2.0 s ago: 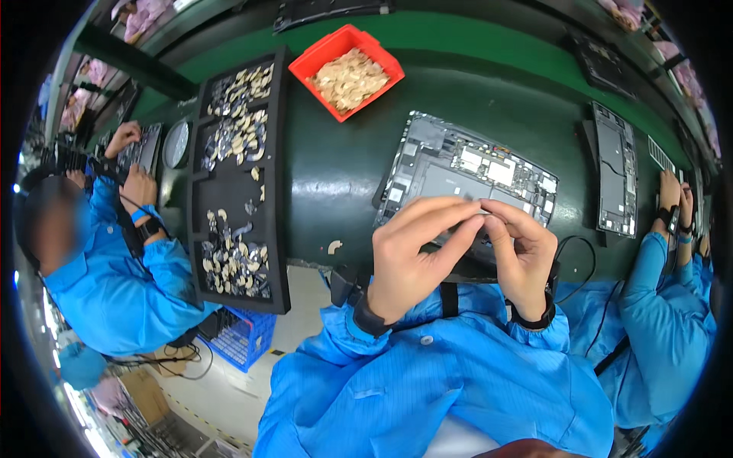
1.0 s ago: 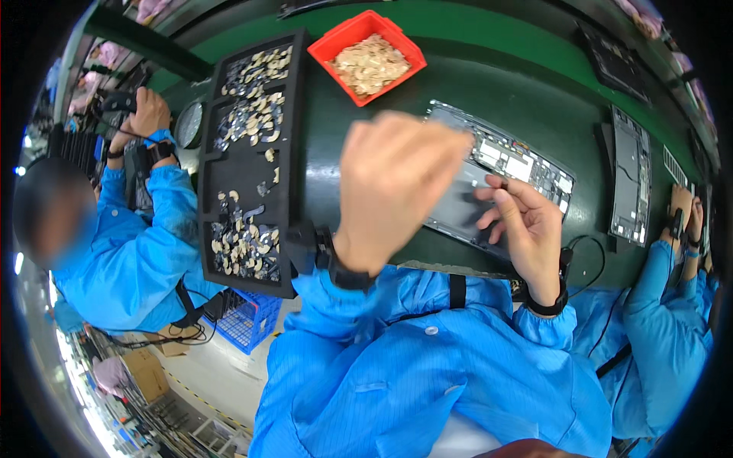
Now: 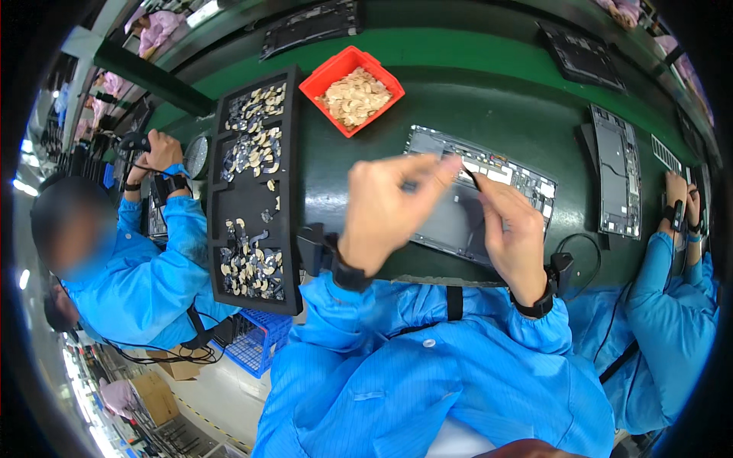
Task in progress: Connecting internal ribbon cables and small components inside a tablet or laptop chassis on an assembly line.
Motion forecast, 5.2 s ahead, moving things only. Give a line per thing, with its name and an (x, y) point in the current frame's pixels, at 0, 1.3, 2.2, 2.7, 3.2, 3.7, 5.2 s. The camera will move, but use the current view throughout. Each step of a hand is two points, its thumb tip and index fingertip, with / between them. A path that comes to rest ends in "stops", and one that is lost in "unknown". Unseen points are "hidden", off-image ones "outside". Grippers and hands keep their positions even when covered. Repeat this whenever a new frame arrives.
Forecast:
open grey tablet chassis: (475, 197) (454, 275) (450, 275) (451, 276) (450, 278) (452, 277) (462, 269)
small black ribbon cable: (471, 176) (508, 236) (500, 238) (500, 238) (500, 239) (504, 240) (529, 252)
left hand: (446, 167)/(432, 154) (471, 251)/(498, 235) (466, 248)/(491, 241) (468, 248)/(491, 241) (468, 247)/(491, 239) (470, 248)/(495, 237) (517, 271)/(523, 260)
right hand: (482, 203)/(477, 179) (515, 236)/(516, 237) (505, 239)/(507, 242) (504, 239)/(507, 244) (506, 239)/(508, 243) (510, 237)/(509, 239) (549, 239)/(553, 230)

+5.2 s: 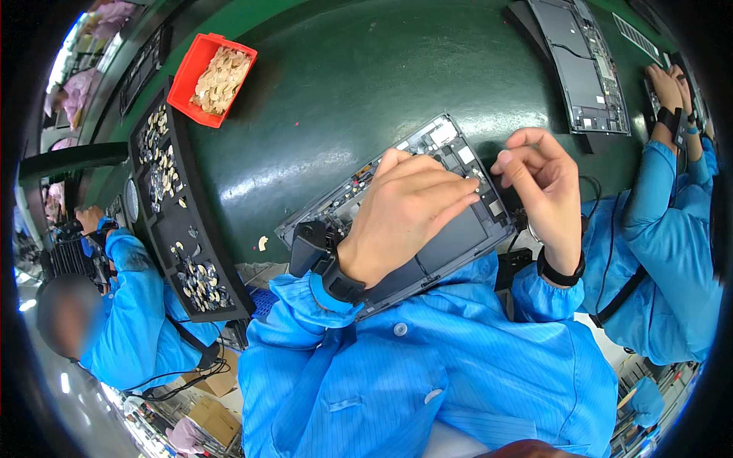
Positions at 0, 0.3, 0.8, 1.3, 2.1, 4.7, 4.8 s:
left hand: (466, 207)/(469, 191) (462, 206)/(472, 187) (464, 200)/(471, 182) (467, 208)/(477, 189) (464, 205)/(475, 188) (372, 231)/(367, 214) (363, 256)/(358, 242)
right hand: (501, 156)/(505, 143) (510, 154)/(511, 141) (506, 154)/(506, 141) (502, 155)/(503, 144) (489, 171)/(480, 174) unknown

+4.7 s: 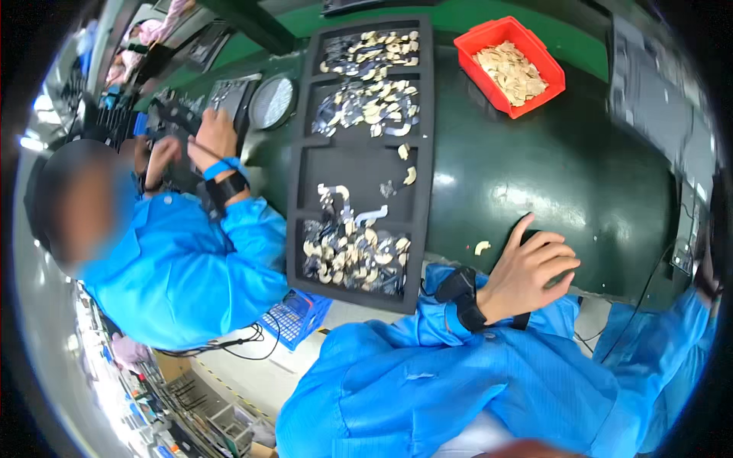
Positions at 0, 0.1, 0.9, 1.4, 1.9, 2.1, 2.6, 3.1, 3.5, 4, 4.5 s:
small black ribbon cable: hidden hidden (460, 180) (558, 308) (558, 313) (570, 297) (595, 256) (543, 266) (544, 278) (542, 275) (541, 269)
left hand: (561, 278)/(568, 263) (557, 295)/(561, 284) (454, 216)/(442, 204) (531, 331)/(532, 324) (545, 322)/(554, 312) (535, 287)/(540, 282) (584, 243)/(598, 236) (539, 273)/(540, 265) (540, 278)/(543, 268) (536, 275)/(539, 267) (533, 269)/(537, 260)

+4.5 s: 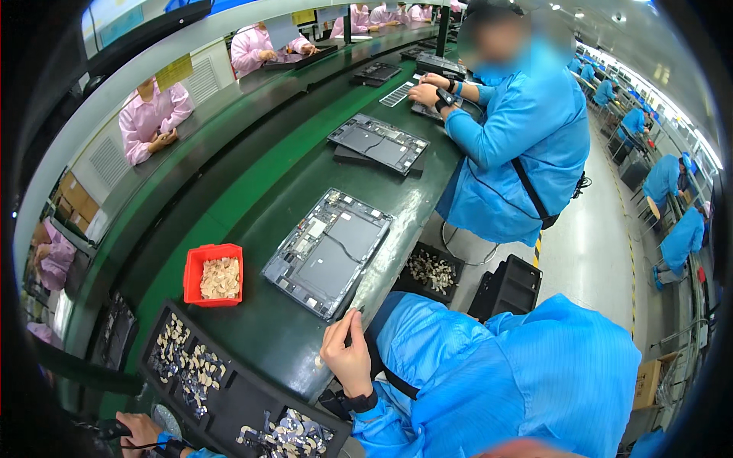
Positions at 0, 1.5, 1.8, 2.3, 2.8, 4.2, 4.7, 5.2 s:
open grey tablet chassis: (328, 253) (328, 253) (328, 253) (328, 253) (328, 253) (328, 253) (343, 269) (370, 288)
small black ribbon cable: (359, 309) (386, 316) (398, 301) (408, 297) (356, 273) (373, 228) (385, 225) (367, 225)
left hand: (355, 316)/(350, 311) (389, 322)/(379, 313) (401, 314)/(389, 305) (401, 302)/(397, 297) (343, 286)/(337, 281) (382, 254)/(377, 256) (337, 241)/(309, 228) (367, 259)/(358, 240)
right hand: (450, 305)/(454, 311) (394, 314)/(380, 315) (411, 303)/(395, 303) (416, 294)/(402, 294) (373, 272)/(357, 270) (370, 234)/(359, 242) (388, 227)/(381, 224) (371, 223)/(371, 223)

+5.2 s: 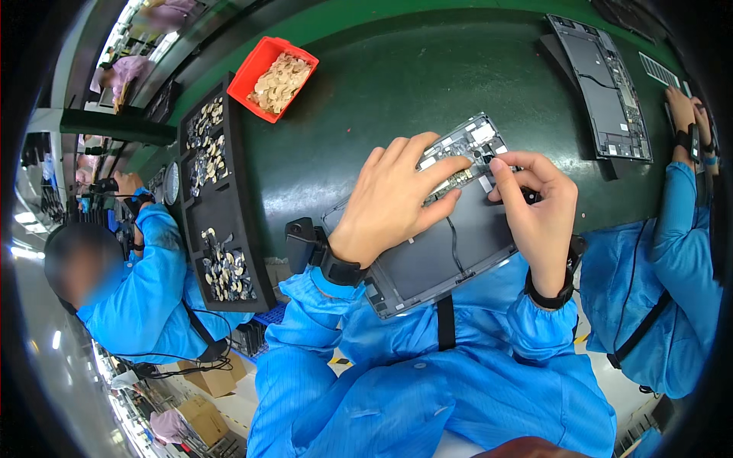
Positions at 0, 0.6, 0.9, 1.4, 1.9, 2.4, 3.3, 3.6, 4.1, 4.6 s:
open grey tablet chassis: (424, 220) (422, 217) (423, 218) (424, 219) (424, 220) (429, 225) (446, 216) (448, 215) (448, 216) (442, 215)
small black ribbon cable: (488, 161) (472, 166) (473, 167) (472, 166) (471, 166) (481, 167) (509, 174) (511, 179) hidden hidden
left hand: (449, 194)/(462, 164) (448, 200)/(456, 173) (449, 200)/(456, 174) (449, 200)/(457, 174) (452, 198)/(459, 174) (463, 193)/(464, 167) (499, 195)/(502, 183) (501, 190)/(503, 177) (500, 193)/(507, 180) (515, 208)/(513, 179)
right hand: (495, 165)/(496, 163) (480, 168)/(482, 171) (481, 168)/(483, 172) (481, 166)/(482, 171) (479, 166)/(481, 169) (484, 164)/(485, 166) (553, 164)/(553, 135) (549, 173)/(548, 149) (546, 175)/(544, 153) (531, 178)/(525, 170)

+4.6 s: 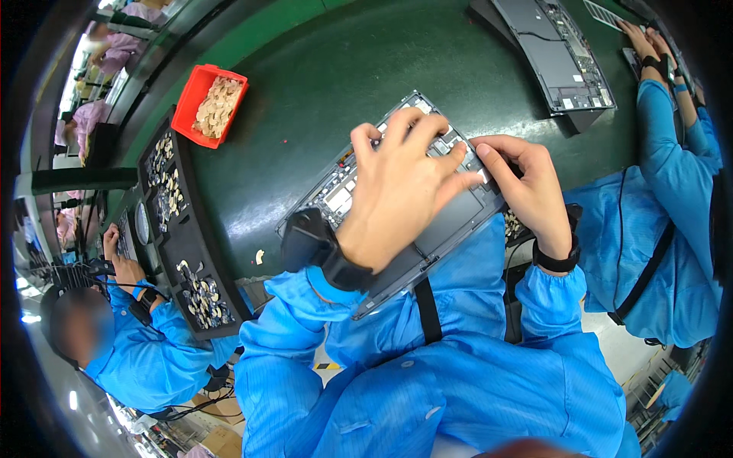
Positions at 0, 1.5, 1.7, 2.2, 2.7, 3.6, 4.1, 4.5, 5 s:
open grey tablet chassis: (399, 206) outside stops
open grey tablet chassis: (554, 53) (554, 53) (554, 53) (526, 34) (394, 105) (382, 100) stops
small black ribbon cable: hidden hidden hidden hidden hidden (148, 153) (212, 114) (207, 130) (237, 99)
left hand: (467, 185)/(459, 156) (329, 222)/(323, 207) (323, 221)/(318, 209) (229, 275)/(218, 262) (196, 182)/(188, 173) (148, 160)/(152, 154) (207, 129)/(205, 113) (202, 135)/(199, 125) (222, 110)/(217, 100)
right hand: (480, 150)/(474, 143) outside (559, 41)/(598, 57) (554, 47)/(564, 35) (424, 59)/(397, 29) (228, 142)/(210, 114) (219, 117)/(211, 119) (220, 125)/(214, 128) (252, 102)/(245, 99)

